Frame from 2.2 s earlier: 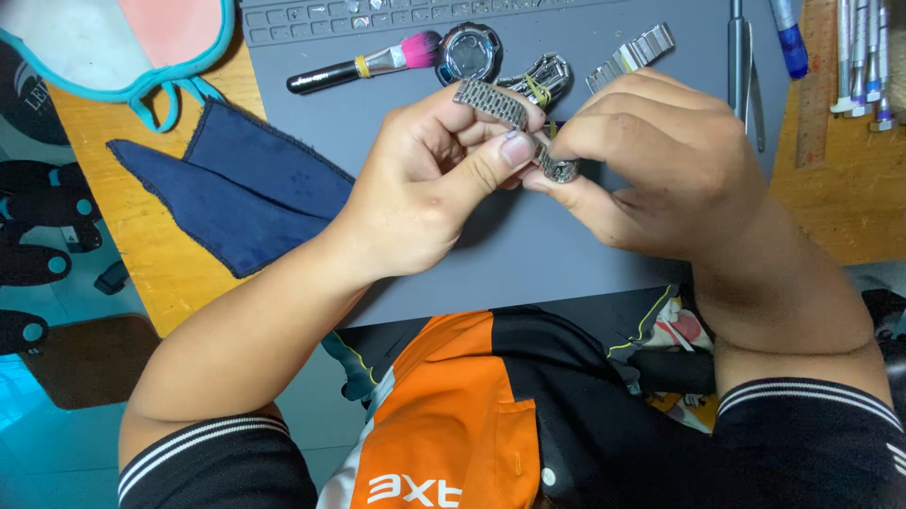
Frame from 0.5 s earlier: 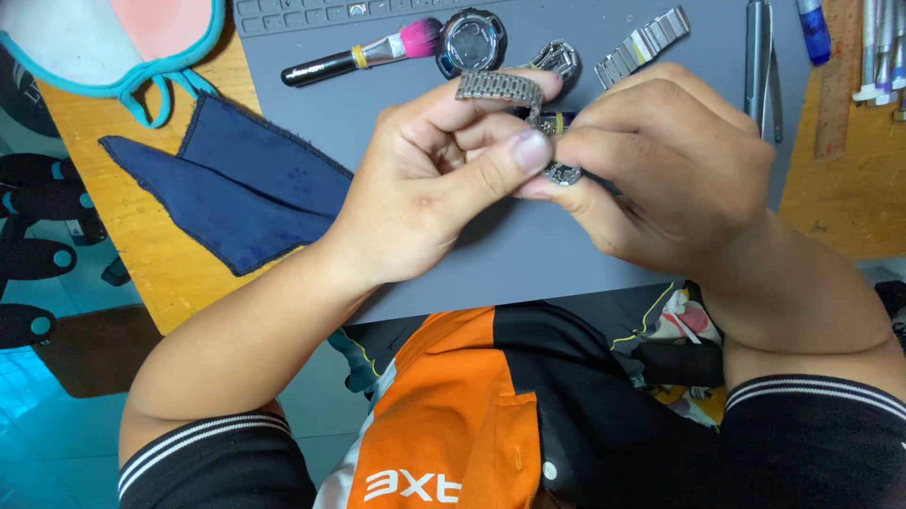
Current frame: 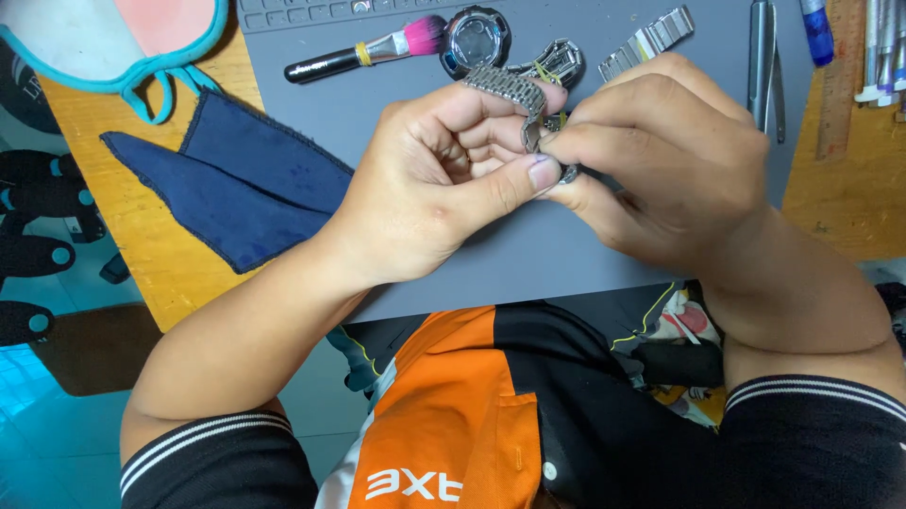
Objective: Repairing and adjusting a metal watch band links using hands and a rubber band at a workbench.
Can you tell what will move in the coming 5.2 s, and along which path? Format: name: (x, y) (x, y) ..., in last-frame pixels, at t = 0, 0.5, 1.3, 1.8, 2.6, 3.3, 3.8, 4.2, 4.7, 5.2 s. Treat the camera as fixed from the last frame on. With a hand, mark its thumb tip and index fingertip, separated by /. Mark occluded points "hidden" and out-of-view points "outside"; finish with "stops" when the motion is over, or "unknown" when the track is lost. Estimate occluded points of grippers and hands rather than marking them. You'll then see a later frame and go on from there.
silver metal link watch band: (531, 120) (525, 117) (524, 109) (510, 106) (562, 206) (551, 119) (533, 107) (528, 101) (516, 101) (525, 107)
left hand: (546, 178)/(550, 122) (547, 174)/(546, 119) (549, 173)/(550, 100) (545, 174)/(548, 109) (563, 229)/(566, 209) (550, 161)/(557, 77) (521, 136)/(523, 73) (516, 132)/(512, 71) (505, 121)/(505, 67) (511, 129)/(513, 80)
right hand: (537, 160)/(554, 148) (561, 154)/(547, 138) (559, 138)/(555, 125) (564, 141)/(541, 132) (580, 133)/(542, 163) (588, 124)/(582, 128) (549, 131)/(558, 103) (543, 129)/(557, 103) (529, 111)/(542, 94) (535, 112)/(551, 100)

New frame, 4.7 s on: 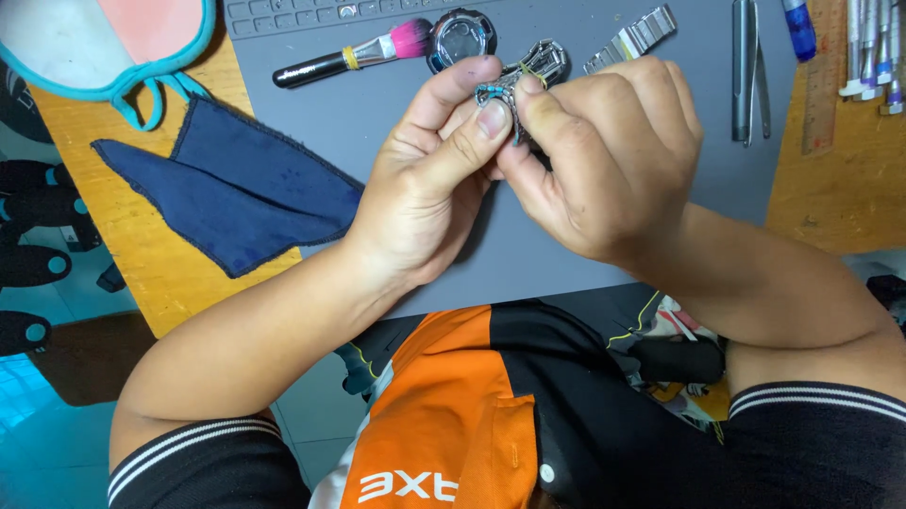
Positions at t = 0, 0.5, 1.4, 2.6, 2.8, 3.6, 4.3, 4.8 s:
silver metal link watch band: (503, 99) (510, 105) (579, 153) (568, 117) (540, 110) (526, 104) (538, 121) (542, 150)
left hand: (493, 119)/(492, 67) (497, 126)/(498, 78) (568, 203)/(555, 110) (538, 145)/(555, 94) (520, 125)/(539, 80) (518, 121)/(535, 84) (544, 145)/(540, 84) (553, 165)/(541, 70)
right hand: (514, 108)/(526, 91) (519, 108)/(534, 97) (601, 115)/(599, 102) (632, 136)/(615, 127) (571, 133)/(571, 144) (523, 120)/(550, 131) (531, 107)/(547, 107) (523, 121)/(541, 127)

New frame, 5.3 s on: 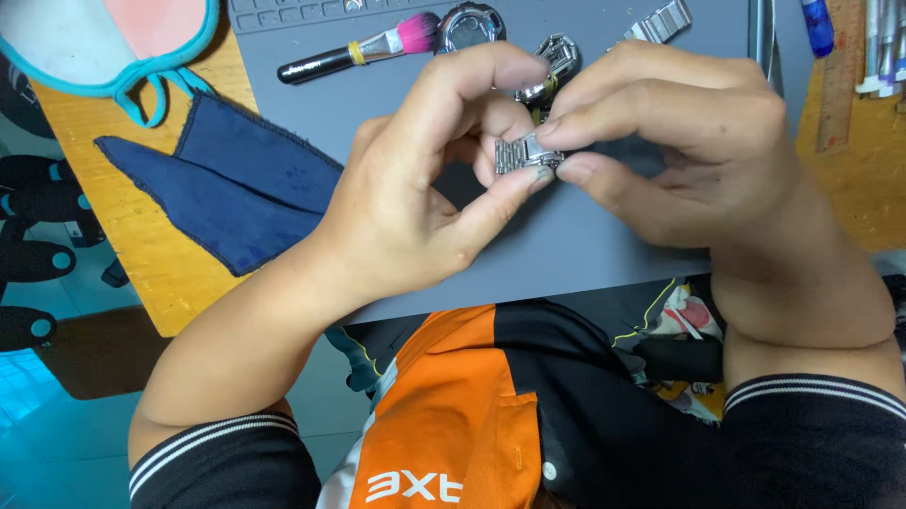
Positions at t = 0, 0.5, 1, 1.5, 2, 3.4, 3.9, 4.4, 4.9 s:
silver metal link watch band: (528, 153) (543, 157) (546, 184) (532, 252) (528, 267) (561, 157) (554, 135) (558, 151) (560, 177)
left hand: (540, 171)/(528, 72) (545, 179)/(534, 89) (546, 197)/(551, 104) (516, 257)/(580, 179) (511, 269)/(591, 172) (552, 172)/(531, 86) (539, 145)/(535, 119) (542, 161)/(542, 134) (545, 186)/(537, 160)
right hand: (564, 150)/(549, 137) (569, 145)/(573, 145) (573, 206)/(548, 180) (562, 216)/(499, 247) (524, 253)/(506, 271) (577, 117)/(569, 112) (569, 80)/(562, 96) (571, 112)/(572, 99) (558, 134)/(552, 145)

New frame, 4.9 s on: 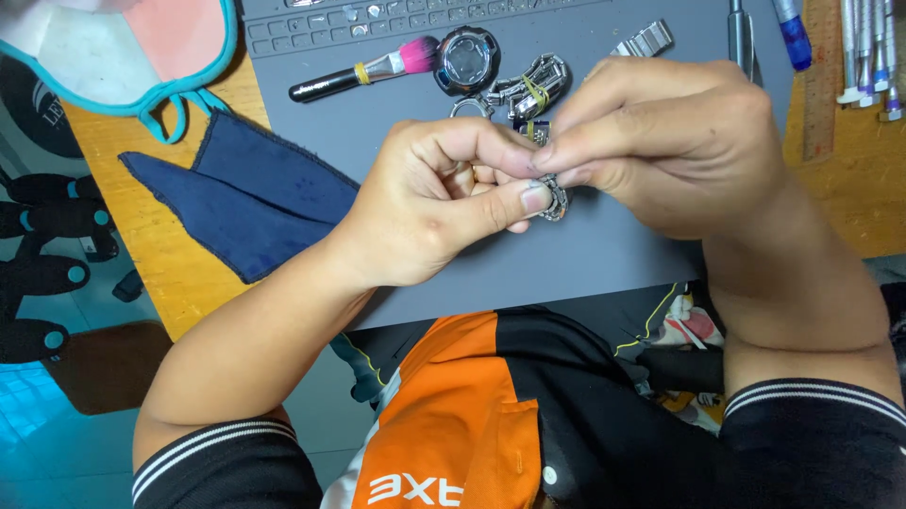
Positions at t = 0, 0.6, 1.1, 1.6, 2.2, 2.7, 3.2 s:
silver metal link watch band: (552, 195) (554, 190) (542, 168) (536, 159) (542, 160) (541, 166) (540, 172)
left hand: (539, 203)/(531, 180) (544, 197)/(545, 168) (531, 172)/(539, 137) (518, 158)/(519, 133) (524, 167)/(524, 115) (513, 160)/(536, 120) (532, 183)/(558, 158)
right hand: (550, 156)/(544, 166) (576, 152)/(561, 154) (572, 143)/(548, 134) (516, 169)/(542, 134) (537, 156)/(554, 144) (528, 175)/(554, 144) (532, 172)/(549, 157)

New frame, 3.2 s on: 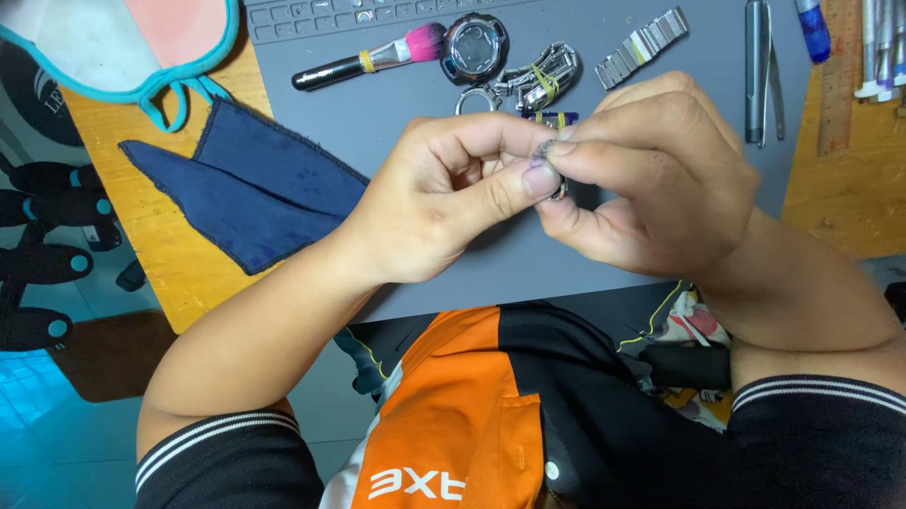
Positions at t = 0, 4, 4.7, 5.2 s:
silver metal link watch band: (552, 170) (515, 165) (496, 169) (496, 171)
yellow rubber band: hidden (596, 19) (647, 35) (600, 131)
left hand: (544, 181)/(571, 156) (522, 185)/(530, 143) (494, 185)/(512, 156) (491, 182)/(507, 166)
right hand: (543, 170)/(562, 155) outside/(631, 24) (737, 55)/(674, 59) (560, 236)/(654, 58)

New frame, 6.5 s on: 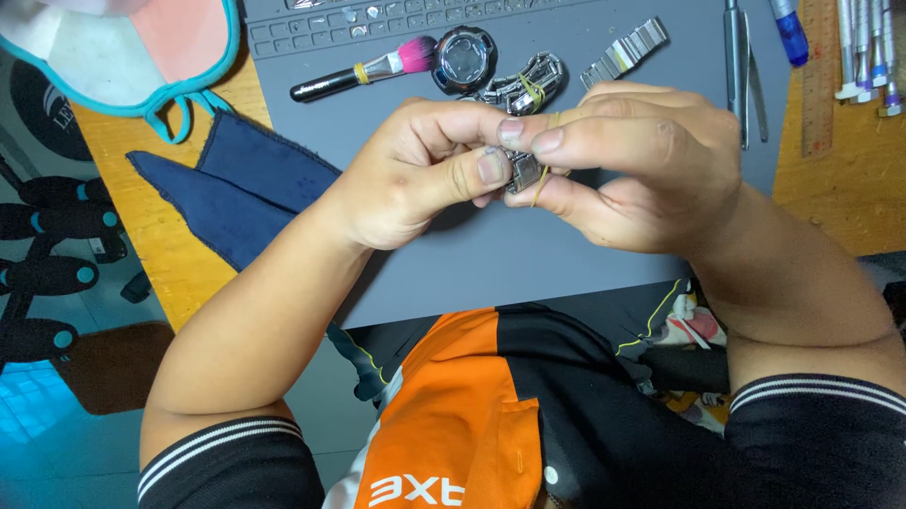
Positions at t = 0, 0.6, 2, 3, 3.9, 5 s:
silver metal link watch band: (522, 168) (528, 111) (517, 120) (530, 144) (538, 159) (521, 128)
yellow rubber band: (544, 175) (542, 119) (551, 143) (547, 141) (547, 165) (529, 122)
left hand: (503, 166)/(533, 148) (522, 140)/(510, 62) (518, 154)/(503, 65) (523, 156)/(533, 115) (520, 175)/(542, 131) (509, 150)/(518, 91)
right hand: (499, 184)/(549, 142) (519, 114)/(551, 74) (513, 140)/(528, 126) (504, 202)/(583, 105) (508, 225)/(576, 85) (493, 174)/(562, 91)

